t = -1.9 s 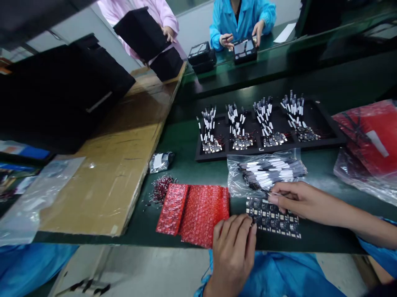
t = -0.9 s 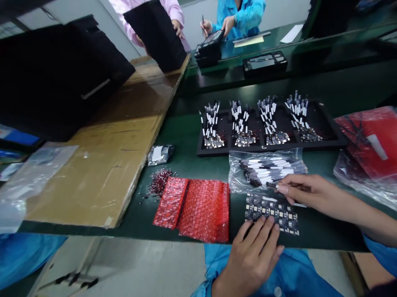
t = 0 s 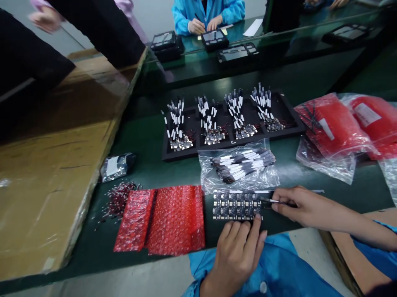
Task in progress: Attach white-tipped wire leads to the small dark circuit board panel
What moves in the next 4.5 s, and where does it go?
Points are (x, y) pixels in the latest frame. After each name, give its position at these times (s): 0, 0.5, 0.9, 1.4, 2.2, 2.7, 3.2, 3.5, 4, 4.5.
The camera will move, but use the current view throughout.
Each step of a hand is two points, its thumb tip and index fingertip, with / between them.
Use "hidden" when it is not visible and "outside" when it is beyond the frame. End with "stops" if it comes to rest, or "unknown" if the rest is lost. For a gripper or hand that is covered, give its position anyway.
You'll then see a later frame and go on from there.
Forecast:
left hand: (265, 235)/(262, 217) (266, 233)/(264, 213) (269, 231)/(269, 210) (269, 229)/(266, 207) (271, 232)/(267, 208) (254, 230)/(248, 210) (248, 227)/(246, 211) (246, 225)/(246, 211) (249, 226)/(249, 212) (259, 231)/(257, 211)
right hand: (273, 207)/(281, 213) (272, 206)/(281, 212) (273, 206)/(281, 212) (273, 206)/(282, 211) (284, 196)/(278, 202) (264, 206)/(270, 211) (264, 206)/(273, 213) (264, 210)/(272, 212) (263, 206)/(277, 217) (263, 206)/(277, 216)

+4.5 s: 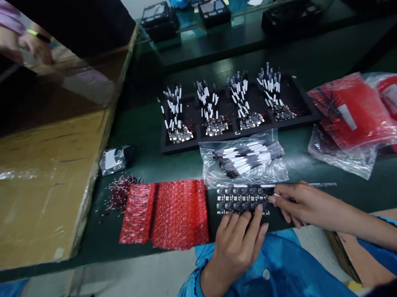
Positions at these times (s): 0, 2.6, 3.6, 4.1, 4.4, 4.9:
single white-tipped wire lead: (280, 196) (277, 200) (264, 199) stops
left hand: (265, 227)/(263, 208) (253, 225)/(252, 207) (251, 222)/(250, 206) (256, 220)/(252, 200) stops
right hand: (270, 202)/(284, 213) (277, 201)/(287, 209) (258, 200)/(271, 213) (258, 201)/(271, 213) (263, 201)/(279, 211) (264, 200)/(280, 212)

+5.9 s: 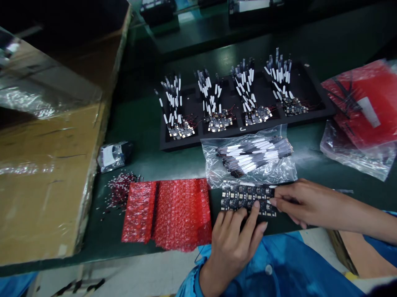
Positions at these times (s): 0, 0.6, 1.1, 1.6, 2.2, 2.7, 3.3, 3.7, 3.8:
bunch of white-tipped wire leads: hidden hidden hidden hidden hidden (248, 155) (248, 152) (248, 144) (250, 139)
right hand: (273, 202)/(288, 215) (272, 202)/(287, 215) (274, 201)/(286, 215) (275, 166)/(264, 165) (250, 164)/(249, 166) (253, 162)/(253, 168) (251, 158)/(247, 166) (249, 149)/(244, 150) (250, 141)/(247, 144)

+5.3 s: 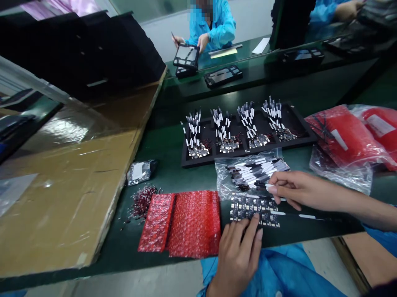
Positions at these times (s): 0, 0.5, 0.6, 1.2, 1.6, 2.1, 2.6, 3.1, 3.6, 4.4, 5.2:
bunch of white-tipped wire leads: (270, 186) (269, 193) (268, 194) (269, 206) (276, 199) (272, 204) (270, 204) (270, 204) (271, 204) (270, 204) (295, 178)
left hand: (260, 235)/(259, 215) (258, 227)/(258, 216) (256, 225)/(257, 219) (253, 218)/(253, 223) (257, 233)/(259, 224) (258, 232)/(255, 222) (263, 235)/(257, 213) (263, 232)/(255, 210) stops
right hand: (272, 195)/(274, 197) (271, 201)/(278, 204) (270, 202)/(277, 206) (273, 223)/(272, 221) (271, 208)/(286, 217) (266, 210)/(279, 220) (265, 209)/(279, 220) (265, 213)/(278, 220) (265, 211)/(279, 219) (264, 215)/(279, 221) (290, 185)/(298, 198)

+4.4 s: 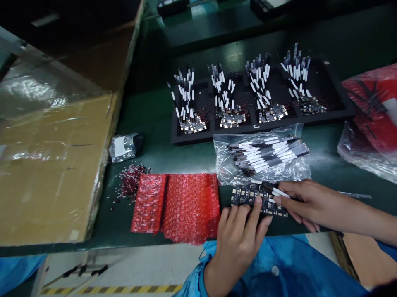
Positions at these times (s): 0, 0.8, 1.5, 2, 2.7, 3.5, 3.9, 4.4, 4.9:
bunch of white-tipped wire leads: (280, 193) (322, 167) (298, 179) (288, 188) (271, 195) (266, 193) stops
left hand: (268, 220)/(262, 198) (268, 221)/(262, 200) (268, 220)/(263, 199) (268, 223)/(263, 202) (256, 224)/(254, 207) (258, 222)/(256, 204) (258, 217)/(254, 198) stops
right hand: (273, 206)/(290, 213) (316, 177)/(320, 190) (293, 187)/(298, 192) (280, 198)/(296, 208) (260, 200)/(271, 212) (257, 206)/(272, 210) (258, 200)/(270, 209) stops

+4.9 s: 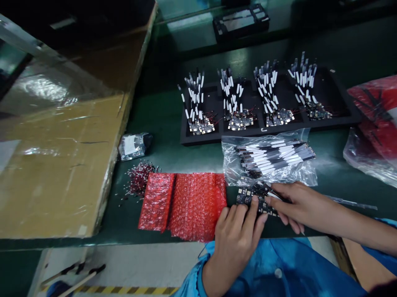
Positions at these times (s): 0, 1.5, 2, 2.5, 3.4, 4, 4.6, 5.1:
dark circuit board panel: (263, 201) (262, 201) (262, 201) (262, 201) (265, 202) (265, 202) (265, 203) (273, 206)
bunch of white-tipped wire leads: (273, 194) (273, 193) (273, 193) (273, 193) (297, 178) (318, 164) (292, 193) (279, 197)
left hand: (264, 218)/(261, 200) (263, 223)/(261, 204) (262, 220)/(258, 199) (262, 218)/(258, 198) (264, 219)/(260, 198) (264, 219)/(259, 198) (267, 221)/(260, 197) (269, 231)/(264, 209)

